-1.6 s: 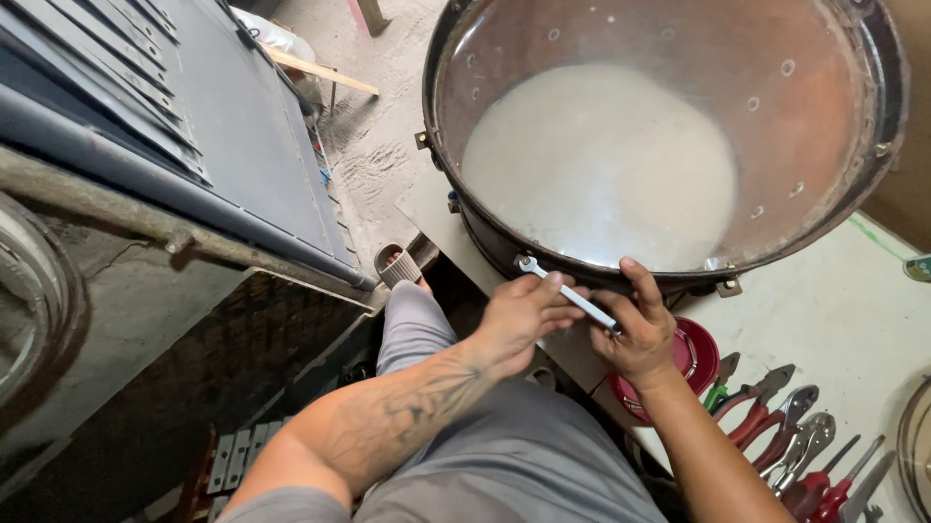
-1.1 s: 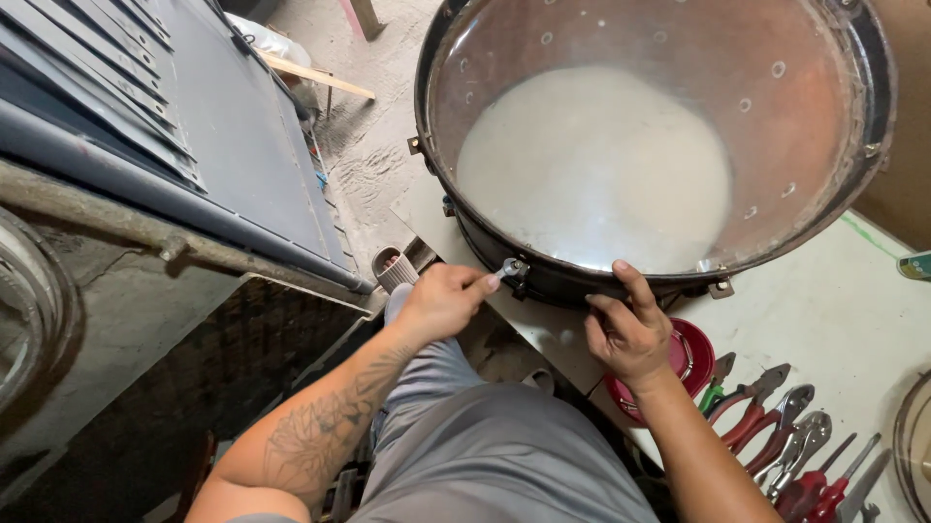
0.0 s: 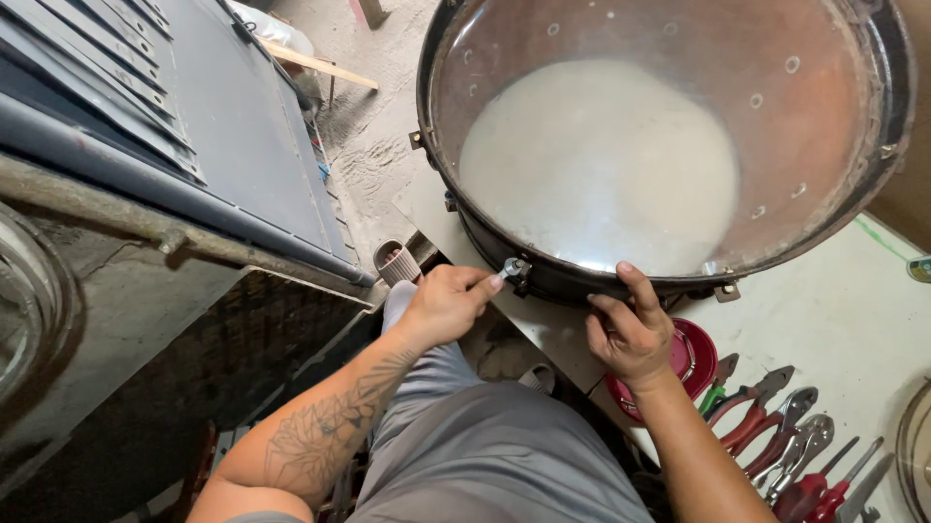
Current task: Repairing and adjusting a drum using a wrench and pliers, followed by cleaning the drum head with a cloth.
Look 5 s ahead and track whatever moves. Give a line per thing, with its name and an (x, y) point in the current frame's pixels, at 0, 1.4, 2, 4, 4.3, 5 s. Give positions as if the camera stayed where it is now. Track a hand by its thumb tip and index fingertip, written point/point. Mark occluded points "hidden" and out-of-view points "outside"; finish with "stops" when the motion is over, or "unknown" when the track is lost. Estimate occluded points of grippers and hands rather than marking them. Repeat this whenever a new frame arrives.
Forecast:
small silver wrench: (495, 278) (505, 268) (554, 339) outside outside (764, 462)
left hand: (499, 280)/(499, 284) (503, 274)/(500, 285) (571, 324)/(576, 328) outside outside (769, 425)/(753, 413)
right hand: (593, 309)/(592, 300) (595, 311)/(592, 304) (595, 317)/(595, 305) outside outside unknown

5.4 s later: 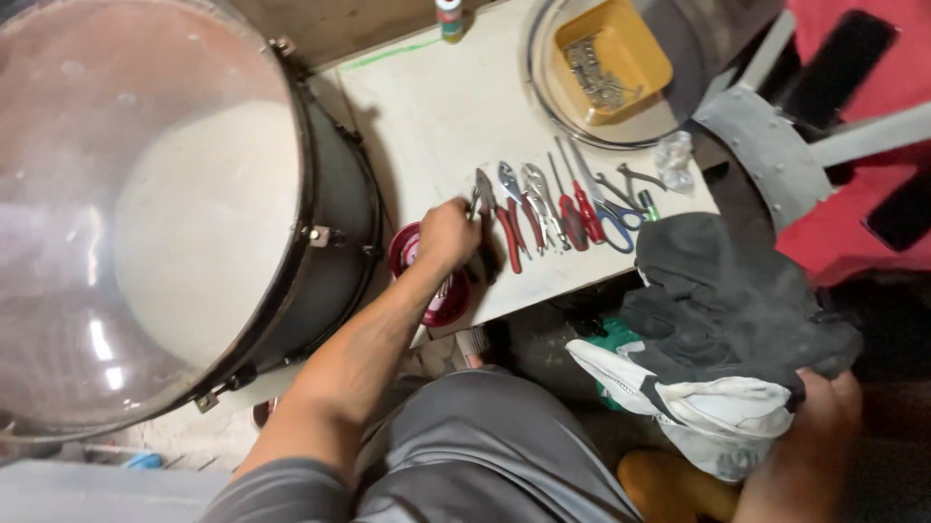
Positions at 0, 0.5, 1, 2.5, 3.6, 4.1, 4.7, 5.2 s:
small silver wrench: (471, 211) (487, 107) stops
black and light grey cloth: (720, 341) (588, 258) (437, 226) (456, 222) (458, 189) (499, 228) (572, 254) (634, 301)
red plastic tub of bolts: (429, 276) (429, 276) (460, 299) (495, 110) stops
left hand: (474, 219)/(472, 222) (546, 256)/(515, 167) (421, 143)/(422, 174) (460, 156)/(436, 145) (449, 174)/(429, 146) (514, 173)/(489, 156) (622, 224)/(595, 167) (724, 220)/(688, 173)
right hand: (781, 380)/(789, 367) (707, 251)/(705, 243) (513, 282)/(518, 262) (459, 172)/(472, 145) (477, 167)/(449, 167) (527, 177)/(513, 167) (575, 211)/(594, 199) (661, 258)/(669, 250)

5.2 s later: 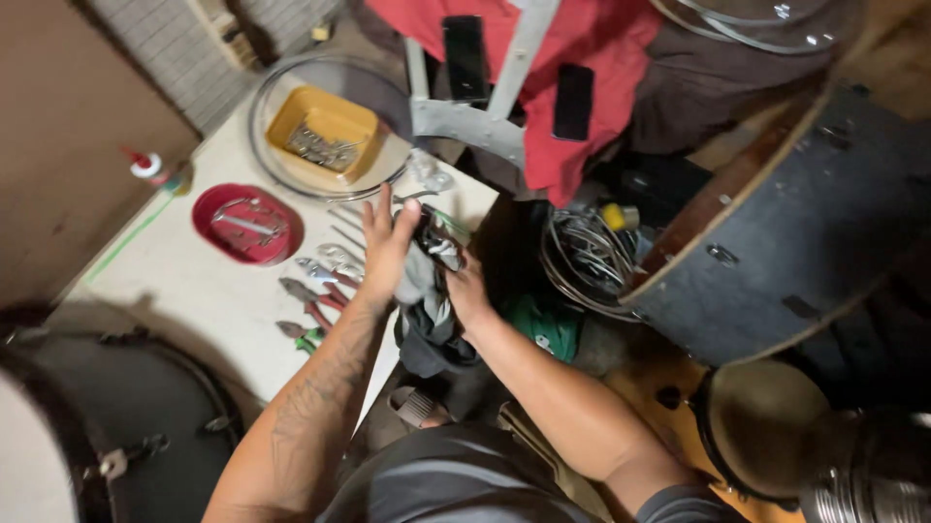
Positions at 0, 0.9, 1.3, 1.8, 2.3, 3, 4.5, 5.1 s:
black and light grey cloth: (431, 298) (500, 306) (517, 337) (594, 294) (903, 163) hidden hidden hidden
left hand: (419, 206)/(389, 186) (487, 275)/(480, 280) (525, 325)/(502, 308) (455, 327)/(448, 316) (415, 336)/(410, 321) (395, 370)/(382, 353) outside outside
right hand: (430, 253)/(434, 242) (505, 275)/(515, 278) (533, 290)/(527, 306) (626, 277)/(628, 271) (850, 171)/outside (573, 268)/(577, 249) (237, 236)/(248, 226) (239, 240)/(257, 217)

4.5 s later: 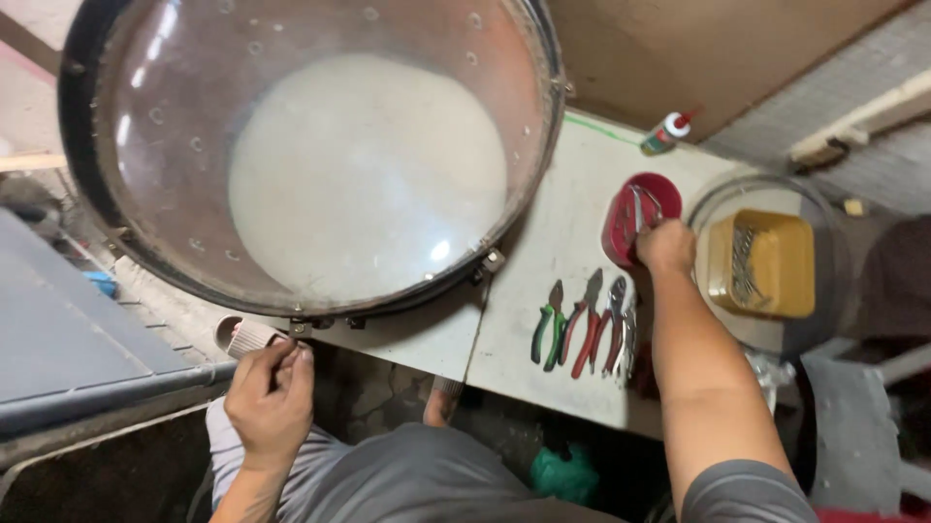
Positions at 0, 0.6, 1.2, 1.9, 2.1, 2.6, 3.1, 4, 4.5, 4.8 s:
small silver wrench: (637, 211) (637, 211) (632, 211) (383, 377) (295, 354) (295, 332) (365, 358) (292, 328) (386, 333) (303, 345)
left hand: (298, 353)/(287, 345) (292, 394)/(284, 380) (303, 418)/(299, 404) (356, 376)/(361, 361) (286, 362)/(293, 347) (279, 344)/(287, 340) (325, 339)/(341, 337) (276, 338)/(286, 326) (340, 331)/(354, 326) (292, 357)/(298, 346)
right hand: (644, 232)/(652, 235) (632, 228)/(655, 233) (624, 228)/(646, 233) (363, 403)/(363, 387) (343, 362)/(340, 340) (324, 334)/(322, 323) (348, 345)/(346, 331) (346, 350)/(352, 342) (374, 348)/(364, 325) (353, 353)/(356, 336)

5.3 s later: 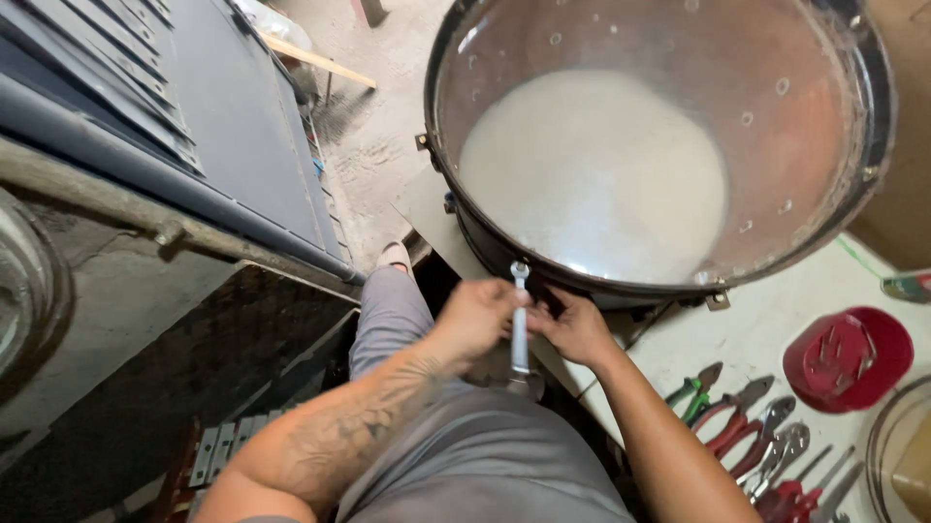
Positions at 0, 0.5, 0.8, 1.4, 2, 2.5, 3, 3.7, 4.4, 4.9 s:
small silver wrench: (519, 323) (502, 284) (501, 270) (562, 308) (491, 272) (491, 276) (553, 313) (502, 274) (573, 307) (505, 274)
left hand: (531, 291)/(531, 298) (509, 286)/(513, 286) (501, 268)/(505, 270) (555, 288)/(558, 299) (485, 268)/(479, 285) (490, 274)/(480, 290) (545, 290)/(551, 295) (501, 277)/(504, 276) (559, 287)/(559, 300) (509, 270)/(509, 274)
right hand: (533, 314)/(537, 294) (528, 317)/(533, 307) (531, 317)/(534, 310) (545, 330)/(542, 312) (535, 323)/(552, 322) (541, 323)/(554, 319) (535, 322)/(542, 300) (532, 327)/(534, 319) (542, 329)/(540, 318) (535, 323)/(544, 322)

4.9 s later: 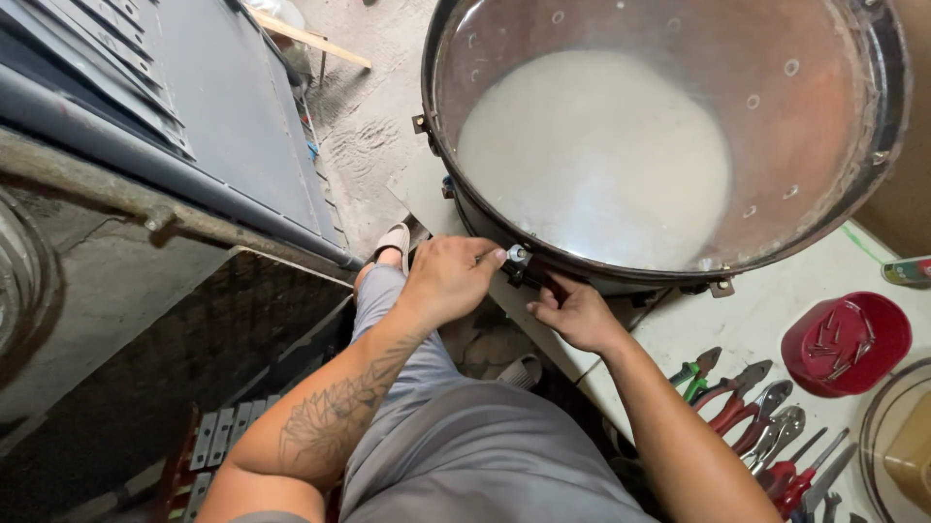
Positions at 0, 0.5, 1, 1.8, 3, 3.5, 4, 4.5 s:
small silver wrench: (499, 256) (559, 332) (508, 267) (508, 266) (498, 249) (486, 257) (499, 244) (508, 305)
left hand: (503, 252)/(503, 256) (566, 294)/(555, 308) (525, 258)/(519, 257) (528, 257)/(517, 261) (500, 256)/(489, 253) (496, 262)/(500, 247) (500, 242)/(504, 238) (524, 278)/(516, 273)
right hand: (530, 306)/(539, 304) (531, 324)/(536, 298) (530, 309)/(542, 307) (526, 309)/(532, 299) (520, 305)/(524, 297) (520, 303)/(523, 298) (520, 302)/(521, 294) (524, 311)/(526, 287)

